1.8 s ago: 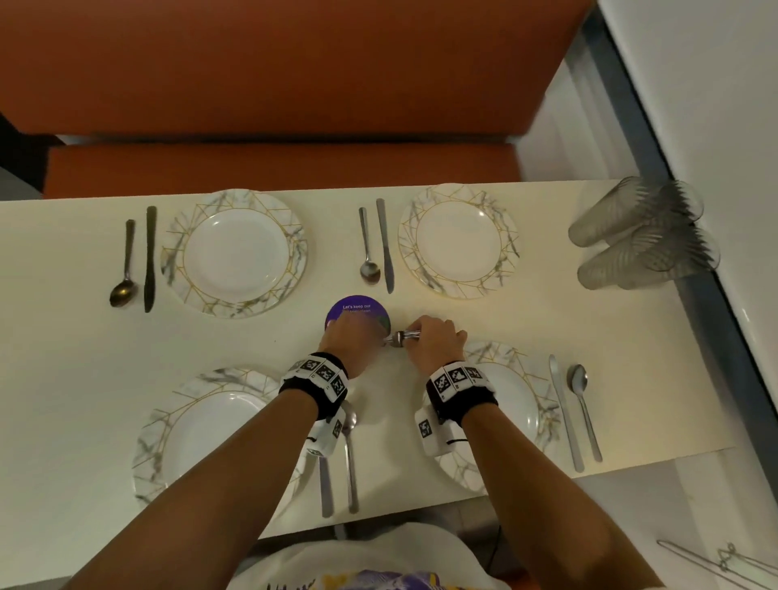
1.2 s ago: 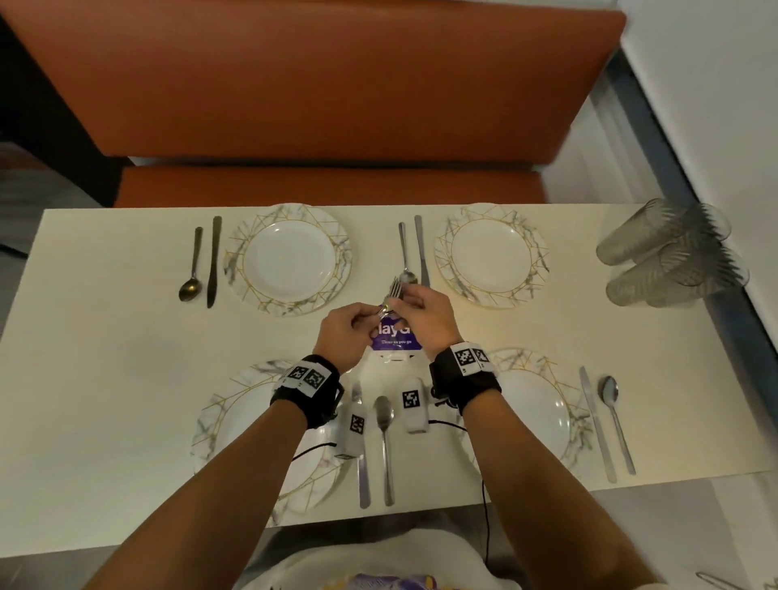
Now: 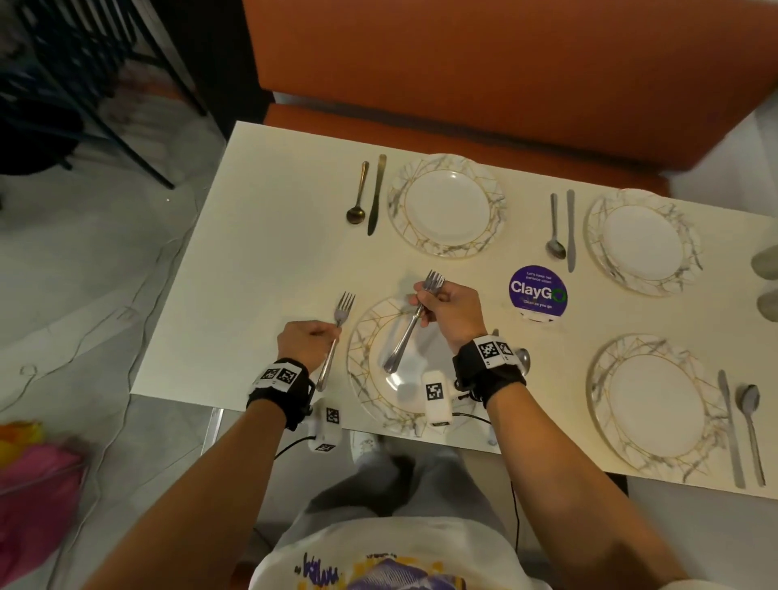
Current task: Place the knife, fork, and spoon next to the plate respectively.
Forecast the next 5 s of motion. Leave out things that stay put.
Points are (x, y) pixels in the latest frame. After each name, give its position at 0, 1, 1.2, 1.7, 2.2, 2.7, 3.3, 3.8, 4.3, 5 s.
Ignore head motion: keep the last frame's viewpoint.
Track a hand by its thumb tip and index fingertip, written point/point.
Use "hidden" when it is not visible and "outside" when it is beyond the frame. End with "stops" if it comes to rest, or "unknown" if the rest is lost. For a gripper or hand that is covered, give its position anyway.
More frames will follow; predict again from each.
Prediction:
silver fork: hidden hidden hidden hidden (609, 367) (578, 395) (581, 401) (580, 408) stops
silver fork: (413, 321) (425, 336) (444, 339) (540, 359) (624, 372) (637, 382) (637, 392) (630, 378) (626, 314) (621, 312)
left hand: (339, 329)/(340, 330) (357, 299)/(352, 314) (441, 327)/(433, 330) (541, 358)/(539, 355) (609, 369)/(605, 369) (570, 393)/(578, 396) (573, 400)/(578, 401) (619, 375)/(602, 380) (609, 307)/(601, 306) (624, 315)/(618, 305)
right hand: (421, 296)/(416, 292) (434, 308)/(428, 304) (454, 311)/(450, 308) (554, 336)/(550, 331) (631, 347)/(627, 343) (644, 355)/(637, 352) (642, 365)/(636, 361) (637, 350)/(633, 348) (664, 324)/(663, 315) (623, 325)/(624, 315)

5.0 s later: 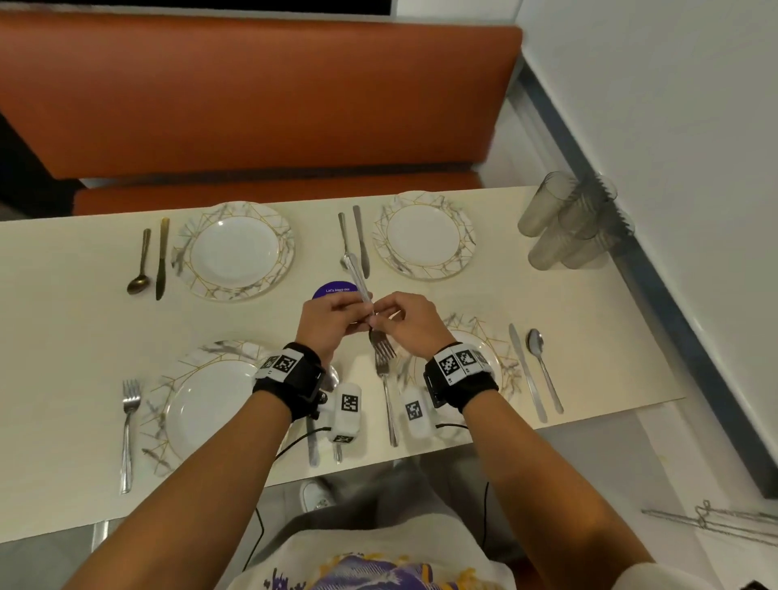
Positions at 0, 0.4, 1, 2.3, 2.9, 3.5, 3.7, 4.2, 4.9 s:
silver fork: hidden (438, 251) (482, 236) (478, 222) stops
silver fork: (368, 307) (412, 269) (411, 272) (391, 271) (320, 267) (300, 234) (306, 242) stops
left hand: (368, 309)/(366, 302) (411, 267)/(409, 264) (413, 269)/(409, 267) (391, 265)/(392, 266) (318, 295)/(318, 290) (260, 314)/(265, 313) (253, 324)/(260, 320) (253, 320)/(260, 316) (256, 319)/(264, 315)
right hand: (371, 318)/(375, 309) (438, 265)/(441, 260) (486, 245)/(484, 246) (418, 238)/(414, 239) (322, 260)/(322, 264) (294, 235)/(296, 241) (304, 242)/(307, 248) (304, 244)/(309, 244) (312, 243)/(303, 245)

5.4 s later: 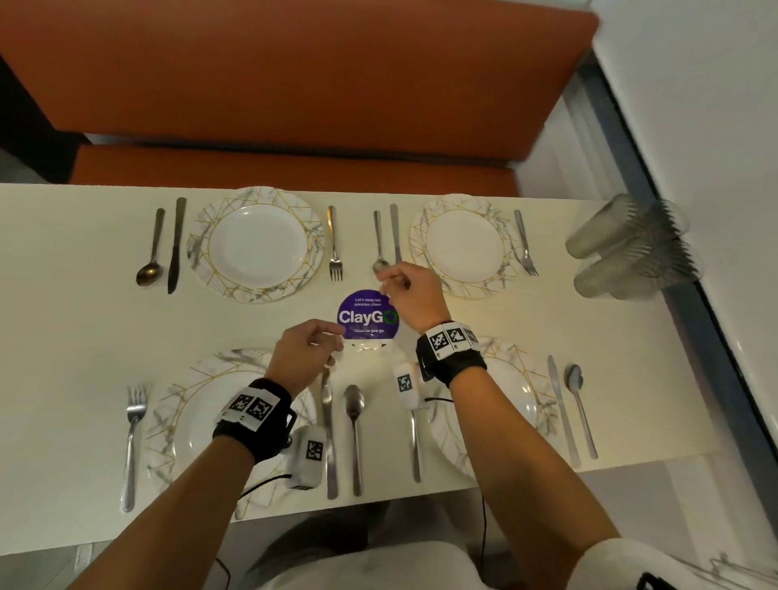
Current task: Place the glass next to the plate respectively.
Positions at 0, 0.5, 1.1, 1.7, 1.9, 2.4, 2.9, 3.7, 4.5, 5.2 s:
ribbed drinking glass: (613, 271) (617, 264) (622, 256) (607, 271) (598, 277) (429, 276) (214, 296) (187, 300) (174, 293) (170, 303)
ribbed drinking glass: (656, 271) (656, 271) (646, 265) (649, 277) (645, 279) (505, 271) (307, 309) (273, 315) (297, 328) (302, 330)
left hand: (331, 343)/(342, 335) (532, 293)/(534, 292) (656, 285)/(679, 234) (646, 300)/(666, 243) (651, 307)/(643, 245) (472, 303)/(443, 249) (232, 320)/(191, 270) (197, 316)/(141, 271) (192, 312)/(130, 285) (295, 292)/(249, 241)
right hand: (390, 283)/(380, 278) (606, 283)/(594, 276) (678, 282)/(702, 238) (673, 287)/(709, 245) (666, 294)/(700, 258) (516, 297)/(536, 242) (292, 339)/(311, 273) (233, 332)/(263, 270) (263, 337)/(290, 296) (404, 296)/(416, 275)

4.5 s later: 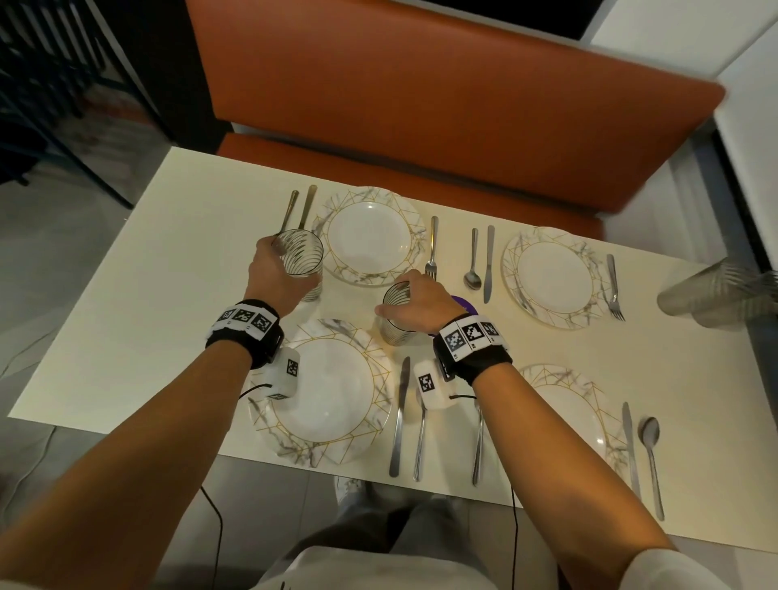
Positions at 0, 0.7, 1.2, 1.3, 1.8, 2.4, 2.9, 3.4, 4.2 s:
ribbed drinking glass: (700, 287) (700, 287) (700, 287) (700, 287) (707, 284) (674, 276) (564, 291) (527, 310) (523, 305)
ribbed drinking glass: (742, 300) (742, 300) (742, 300) (742, 300) (733, 294) (718, 299) (620, 321) (618, 347) (632, 359)
left hand: (320, 276)/(276, 243) (422, 273)/(394, 222) (697, 300)/(690, 278) (729, 297)/(723, 271) (744, 314)/(749, 254) (726, 293)/(713, 237) (611, 309)/(592, 254) (566, 337)/(545, 286) (561, 343)/(530, 275)
right hand: (376, 309)/(399, 281) (511, 300)/(521, 285) (737, 318)/(743, 305) (766, 315)/outside (761, 310)/outside (753, 312)/outside (647, 336)/(674, 293) (637, 371)/(662, 325) (646, 382)/(686, 331)

